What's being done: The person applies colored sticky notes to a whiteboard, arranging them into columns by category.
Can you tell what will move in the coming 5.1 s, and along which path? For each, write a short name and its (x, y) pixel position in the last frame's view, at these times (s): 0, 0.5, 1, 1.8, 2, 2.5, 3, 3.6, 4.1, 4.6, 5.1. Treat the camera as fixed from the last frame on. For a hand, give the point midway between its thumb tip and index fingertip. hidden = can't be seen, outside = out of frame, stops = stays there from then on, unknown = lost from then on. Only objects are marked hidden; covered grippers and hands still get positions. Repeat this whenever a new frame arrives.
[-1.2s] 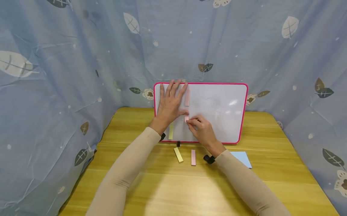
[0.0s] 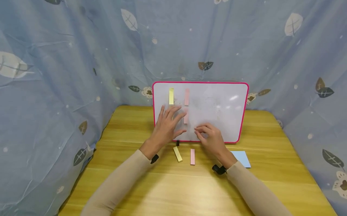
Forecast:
left hand: (185, 122) (188, 135) (190, 150) (189, 157) (190, 158) (190, 159) (190, 159) (191, 158) stops
right hand: (194, 132) (195, 139) (196, 145) (193, 156) (193, 158) (191, 162) (191, 162) (193, 161) (192, 158) (193, 157) (196, 151)

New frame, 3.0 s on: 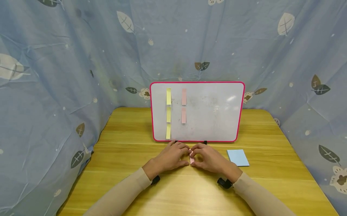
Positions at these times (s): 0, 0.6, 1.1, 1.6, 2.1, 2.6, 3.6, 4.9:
pink sticky note strip: (192, 157) (192, 156) (192, 156) (192, 155) (193, 152) (195, 149) (195, 147) (197, 142)
right hand: (190, 162) (191, 160) (190, 158) (191, 157) (194, 151) (197, 147) (198, 145) (201, 142)

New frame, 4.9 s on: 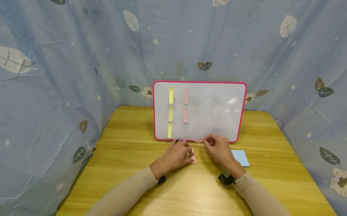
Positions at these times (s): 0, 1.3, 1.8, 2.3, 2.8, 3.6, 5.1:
pink sticky note strip: (198, 141) (196, 133) (194, 132) (190, 131) (186, 130) stops
left hand: (192, 160) (190, 155) (187, 148) (182, 138) stops
right hand: (202, 141) (199, 138) (195, 138) (190, 138) (186, 137) stops

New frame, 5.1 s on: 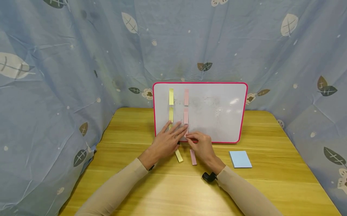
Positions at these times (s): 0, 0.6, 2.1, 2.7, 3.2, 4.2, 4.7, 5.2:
blue sticky note pad: (241, 159) (241, 159) (241, 159) (239, 159) (230, 159) (210, 159) stops
left hand: (182, 138) (182, 142) (199, 154) (206, 157) (212, 159) (203, 159) stops
right hand: (185, 138) (186, 139) (217, 154) (232, 161) (222, 161) (205, 160) (207, 161) (209, 157)

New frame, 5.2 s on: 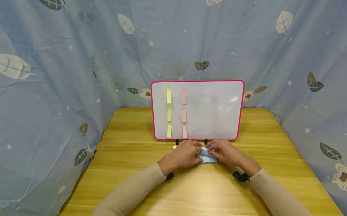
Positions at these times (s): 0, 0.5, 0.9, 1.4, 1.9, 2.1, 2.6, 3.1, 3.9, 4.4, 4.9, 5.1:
blue square sticky note: (208, 153) (207, 152) (207, 147) (208, 144) (213, 135) (214, 133) (212, 113) (211, 104) (203, 93) (203, 94) stops
left hand: (201, 157) (201, 155) (201, 156) (202, 160) (202, 161) (202, 161) (203, 149) (197, 119) (191, 84) (194, 84) stops
right hand: (207, 154) (207, 153) (208, 146) (210, 139) (215, 132) (217, 130) (216, 117) (209, 110) (200, 99) (199, 99) (198, 102) (196, 102)

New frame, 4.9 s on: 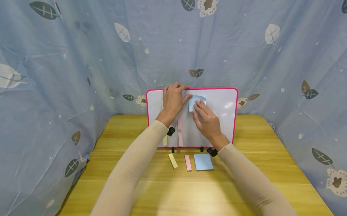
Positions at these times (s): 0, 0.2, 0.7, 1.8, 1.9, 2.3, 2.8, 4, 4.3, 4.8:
left hand: (190, 91) (190, 91) (190, 91) (188, 98) (188, 101) (191, 122) (196, 146) (195, 165) stops
right hand: (193, 108) (191, 108) (193, 107) (208, 117) (208, 119) (208, 129) (207, 141) (200, 164) stops

